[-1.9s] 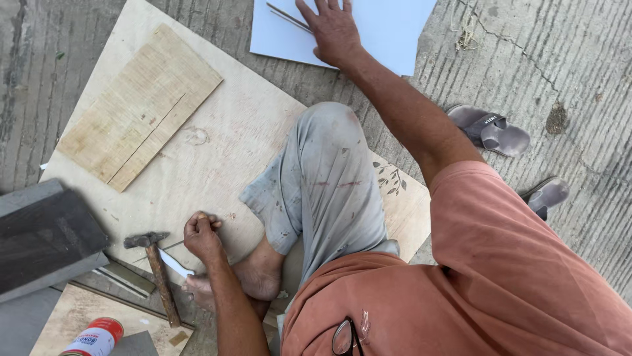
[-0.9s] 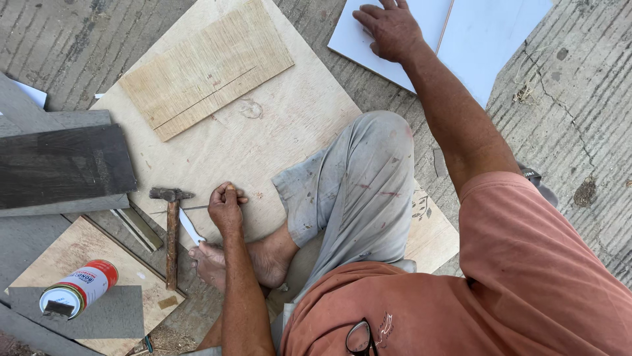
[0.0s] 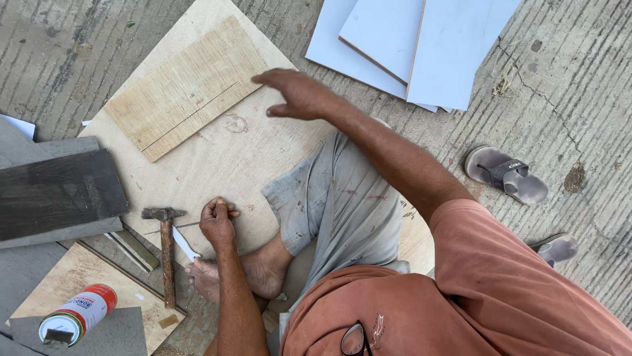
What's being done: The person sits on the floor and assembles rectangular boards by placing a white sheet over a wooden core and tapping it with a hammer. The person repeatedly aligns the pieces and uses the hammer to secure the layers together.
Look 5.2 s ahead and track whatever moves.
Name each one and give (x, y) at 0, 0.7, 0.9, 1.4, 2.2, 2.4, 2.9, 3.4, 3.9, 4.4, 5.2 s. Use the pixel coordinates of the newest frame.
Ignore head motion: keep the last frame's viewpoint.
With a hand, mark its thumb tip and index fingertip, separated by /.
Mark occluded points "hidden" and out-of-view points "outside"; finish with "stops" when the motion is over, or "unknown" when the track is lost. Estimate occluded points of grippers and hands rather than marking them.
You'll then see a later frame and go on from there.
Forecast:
plywood core board: (186, 89) (186, 89) (186, 89) (186, 89) (186, 89) (186, 89) (186, 89) (199, 97) (200, 99) (201, 102) (237, 135)
left hand: (220, 201)/(222, 199) (215, 210)/(216, 208) (213, 214)/(216, 212) (215, 212)/(217, 211) (216, 212)/(218, 210) (222, 206)/(223, 204) (224, 194)/(227, 192) (133, 226)/(134, 222) (122, 223)/(117, 228) (135, 232)/(134, 230) (142, 223)/(146, 222)
right hand: (270, 114)/(258, 79) (222, 130)/(218, 113) (215, 134)/(212, 115) (219, 138)/(216, 119) (220, 137)/(217, 118) (233, 125)/(227, 108) (274, 72)/(265, 55) (283, 71)/(275, 47) (277, 71)/(277, 51) (271, 79)/(272, 58) (293, 66)/(309, 64)

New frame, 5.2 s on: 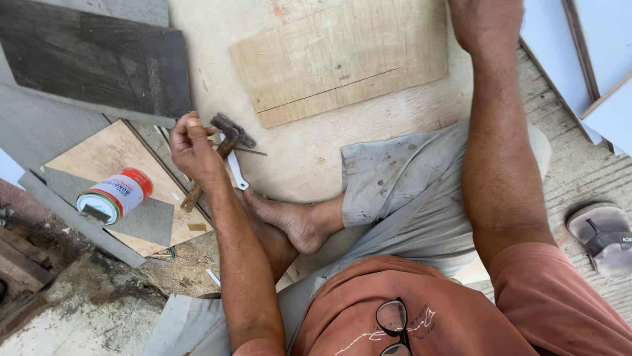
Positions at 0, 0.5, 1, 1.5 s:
white laminate sheet with dark back: (99, 61) (111, 81) (86, 57) (208, 9)
left hand: (196, 120)/(198, 119) (180, 130)/(183, 132) (154, 122)/(147, 116) (187, 136)/(180, 117)

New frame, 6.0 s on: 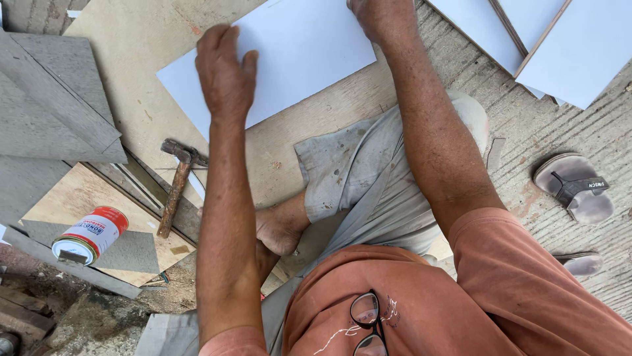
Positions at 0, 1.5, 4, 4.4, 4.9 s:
white laminate sheet with dark back: (276, 61) (284, 65) (273, 74) (285, 60) (283, 64)
left hand: (255, 50)/(234, 25) (303, 11)/(290, 9) (221, 132)/(205, 129) (221, 116)/(206, 114) (223, 117)/(207, 113)

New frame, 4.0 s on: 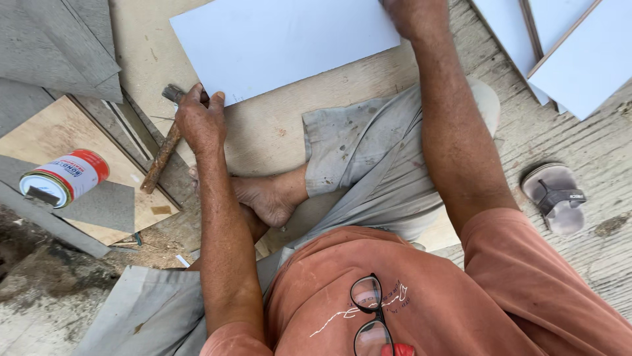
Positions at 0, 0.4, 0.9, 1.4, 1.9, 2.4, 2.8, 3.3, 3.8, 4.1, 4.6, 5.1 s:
white laminate sheet with dark back: (286, 44) (302, 31) (299, 34) (290, 23) (288, 26) (306, 24) (314, 21) (317, 22) (299, 18) (288, 9) outside outside
left hand: (223, 96)/(206, 89) (226, 78)/(211, 73) (228, 80)/(211, 73) (227, 90)/(209, 81) (226, 97)/(213, 94) (214, 52)/(189, 40) (221, 47)/(206, 33) (224, 47)/(211, 33) (235, 81)/(212, 72) (213, 63)/(203, 58) (347, 4)/outside (272, 39)/(264, 32)

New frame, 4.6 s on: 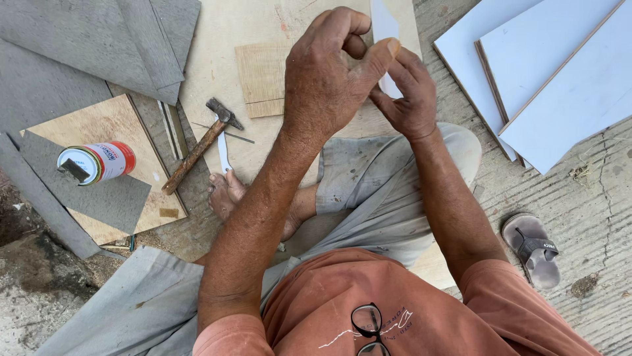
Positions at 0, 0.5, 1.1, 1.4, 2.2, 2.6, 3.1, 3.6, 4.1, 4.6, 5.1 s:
white laminate sheet with dark back: (385, 28) (527, 40) (462, 50) (404, 49) (427, 124) (374, 81) (322, 76) (324, 86) (324, 86) (322, 89) (328, 100)
left hand: (389, 48)/(368, 43) (317, 79)/(310, 75) (318, 97)/(319, 72) (322, 136)/(350, 104) (338, 141)/(324, 127) (268, 102)/(264, 89) (250, 84)/(237, 62) (259, 92)/(237, 68) (260, 91)/(238, 67) (260, 97)/(233, 73) (255, 108)/(247, 101)
right hand: (363, 91)/(383, 53) (568, 54)/(575, 44) (571, 35)/(566, 1) (464, 37)/(459, 13) (439, 54)/(421, 33) (447, 47)/(427, 37) (398, 94)/(407, 72) (396, 96)/(407, 76) (396, 97)/(406, 77) (394, 100)/(408, 77) (397, 108)/(410, 103)

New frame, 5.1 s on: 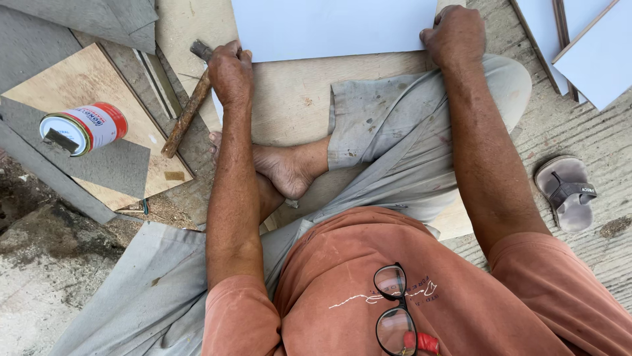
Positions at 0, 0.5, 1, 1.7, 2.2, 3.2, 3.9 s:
white laminate sheet with dark back: (336, 27) (333, 30) (330, 33) (330, 28) (326, 16) (337, 7) (334, 16)
left hand: (248, 46)/(238, 37) (248, 47)/(240, 35) (253, 47)/(240, 28) (260, 54)/(250, 34) (257, 56)/(250, 40) (261, 35)/outside (260, 50)/outside
right hand: (421, 32)/(438, 23) (424, 36)/(437, 27) (433, 38)/(438, 10) (438, 36)/outside (429, 31)/outside (415, 28)/outside (416, 30)/outside

